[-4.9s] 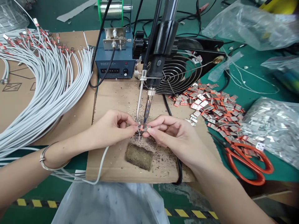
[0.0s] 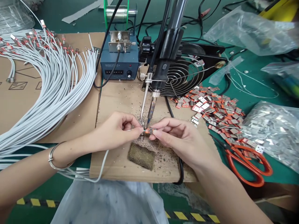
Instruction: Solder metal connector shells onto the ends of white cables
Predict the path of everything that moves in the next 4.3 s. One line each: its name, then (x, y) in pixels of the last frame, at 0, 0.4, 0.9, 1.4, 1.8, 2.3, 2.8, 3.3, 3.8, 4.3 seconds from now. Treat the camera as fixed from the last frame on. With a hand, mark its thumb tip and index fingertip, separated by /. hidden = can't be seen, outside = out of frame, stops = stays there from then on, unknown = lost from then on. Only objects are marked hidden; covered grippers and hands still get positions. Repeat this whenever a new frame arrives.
white cable: (104, 163) (104, 163) (104, 164) (108, 165) (108, 165) (108, 164) (108, 166) (104, 164) (100, 162) (97, 162)
metal connector with orange insert: (150, 131) (148, 130) (149, 131) (148, 135) (149, 131) (149, 132) (147, 133) (130, 145) (110, 159) (109, 161)
brown cleaning sponge: (142, 156) (142, 156) (142, 156) (142, 156) (142, 156) (142, 156) (142, 156) (142, 156) (138, 155) (163, 137)
left hand: (143, 131)/(140, 135) (141, 131)/(140, 135) (141, 131)/(140, 135) (142, 137)/(139, 141) (142, 133)/(139, 137) stops
right hand: (150, 132)/(151, 129) (149, 133)/(151, 130) (149, 133)/(150, 130) (147, 139)/(149, 135) (149, 133)/(150, 131) (150, 132)/(152, 131) (146, 134)/(148, 135) (215, 157)/(208, 149) (135, 161)/(139, 154) (163, 138)/(164, 137)

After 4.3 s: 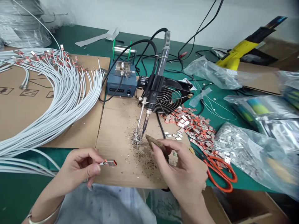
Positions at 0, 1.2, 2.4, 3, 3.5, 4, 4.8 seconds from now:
white cable: (102, 164) (99, 163) (99, 162) (101, 161) (111, 170) (140, 175) (144, 178)
metal connector with orange insert: (112, 163) (109, 163) (108, 162) (109, 159) (121, 165) (149, 169) (153, 172)
brown cleaning sponge: (156, 144) (151, 148) (156, 147) (141, 161) stops
orange-handled scissors: (214, 167) (214, 167) (214, 167) (214, 167) (218, 170) (174, 212) (168, 208)
left hand: (102, 164)/(99, 166) (100, 163)/(99, 163) (98, 162)/(97, 164) (102, 160)/(99, 163) (110, 173)/(111, 173) (143, 178)/(145, 177) (146, 183)/(149, 182)
right hand: (155, 146)/(156, 144) (147, 142)/(144, 139) (153, 144)/(151, 141) (201, 164)/(196, 157) (211, 174)/(222, 177) (165, 222)/(160, 194) (171, 217)/(161, 190)

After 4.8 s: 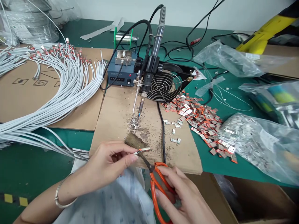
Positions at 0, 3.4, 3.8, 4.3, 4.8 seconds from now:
white cable: (135, 154) (131, 151) (134, 143) (106, 146) (107, 146)
metal connector with orange insert: (145, 149) (135, 153) (141, 143) (139, 121) (140, 121)
orange-handled scissors: (158, 182) hidden (221, 166) stops
left hand: (136, 157)/(141, 158) (132, 150)/(131, 156) (134, 144)/(133, 152) (133, 124)/(132, 127) (134, 122)/(133, 127)

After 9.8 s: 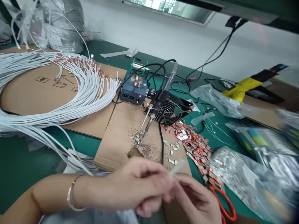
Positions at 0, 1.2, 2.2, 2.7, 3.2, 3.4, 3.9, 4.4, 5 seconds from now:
white cable: (177, 169) (145, 183) (142, 178) (144, 175) (147, 180) (146, 175) (149, 180) (145, 188) (145, 182)
left hand: (184, 183)/(183, 209) (148, 179)/(137, 195) (140, 177)/(134, 183) (136, 171)/(139, 181) (157, 192)/(141, 187) (150, 180)/(141, 183) (161, 187)/(139, 183) (145, 186)/(136, 200) (147, 186)/(140, 187)

